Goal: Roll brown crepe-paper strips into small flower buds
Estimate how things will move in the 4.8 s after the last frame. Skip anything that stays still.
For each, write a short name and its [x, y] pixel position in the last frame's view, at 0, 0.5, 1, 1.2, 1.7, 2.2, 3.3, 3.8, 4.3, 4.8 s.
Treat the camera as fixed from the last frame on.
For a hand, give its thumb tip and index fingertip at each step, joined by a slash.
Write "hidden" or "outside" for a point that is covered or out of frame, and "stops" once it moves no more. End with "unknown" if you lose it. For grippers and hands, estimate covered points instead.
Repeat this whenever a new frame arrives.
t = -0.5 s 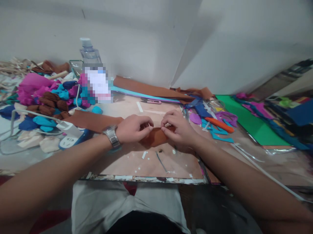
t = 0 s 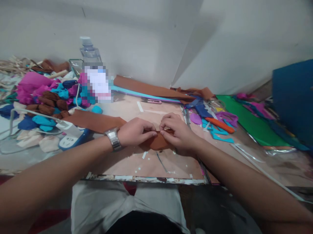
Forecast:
right hand: [162, 132]/[162, 134] [160, 133]/[160, 133] [159, 131]/[158, 132] [160, 131]/[157, 133] [160, 132]/[156, 133] [160, 131]/[158, 132] [160, 129]/[159, 129] [161, 130]/[160, 132] stops

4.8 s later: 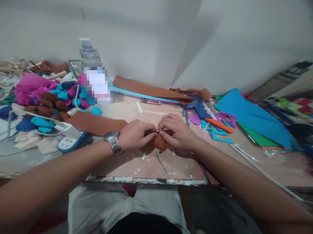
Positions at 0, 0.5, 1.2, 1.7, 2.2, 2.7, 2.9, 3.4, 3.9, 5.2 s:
left hand: [156, 134]/[154, 138] [156, 132]/[153, 137] [154, 134]/[155, 139] [152, 135]/[155, 139] [146, 134]/[154, 138] [156, 133]/[154, 137] [158, 133]/[154, 138] [155, 131]/[154, 135] [154, 131]/[153, 134] [152, 132]/[153, 136]

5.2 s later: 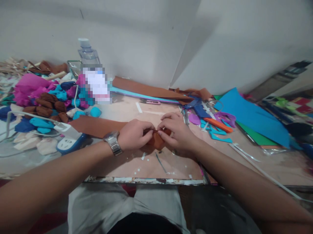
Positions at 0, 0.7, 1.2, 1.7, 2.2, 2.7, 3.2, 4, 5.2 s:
right hand: [160, 132]/[159, 132] [166, 128]/[166, 128] [160, 133]/[160, 133] [158, 131]/[156, 132] [159, 131]/[156, 133] [159, 131]/[156, 132] [158, 131]/[156, 132] [159, 130]/[158, 130] [160, 131]/[159, 135]

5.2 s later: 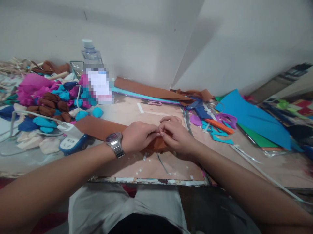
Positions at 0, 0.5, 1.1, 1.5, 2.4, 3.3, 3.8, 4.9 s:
brown crepe-paper strip: [156, 144] [158, 126] [159, 129] [159, 128] [161, 127] [158, 141] [157, 135] [155, 141]
left hand: [160, 133]/[156, 137] [155, 118]/[154, 123] [156, 122]/[154, 127] [155, 121]/[153, 127] [157, 122]/[155, 127] [155, 133]/[157, 136] [148, 127]/[152, 128] [157, 136]/[155, 140]
right hand: [162, 132]/[161, 135] [169, 116]/[172, 106] [165, 122]/[159, 128] [168, 119]/[162, 125] [179, 108]/[178, 117] [161, 132]/[161, 133] [166, 128]/[166, 129] [160, 134]/[160, 135]

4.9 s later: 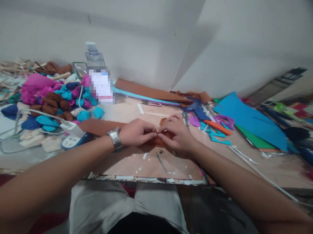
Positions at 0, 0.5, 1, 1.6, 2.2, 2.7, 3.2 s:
left hand: [157, 135]/[154, 140] [150, 132]/[156, 136] [151, 133]/[153, 138] [158, 132]/[156, 137] [157, 130]/[154, 133] stops

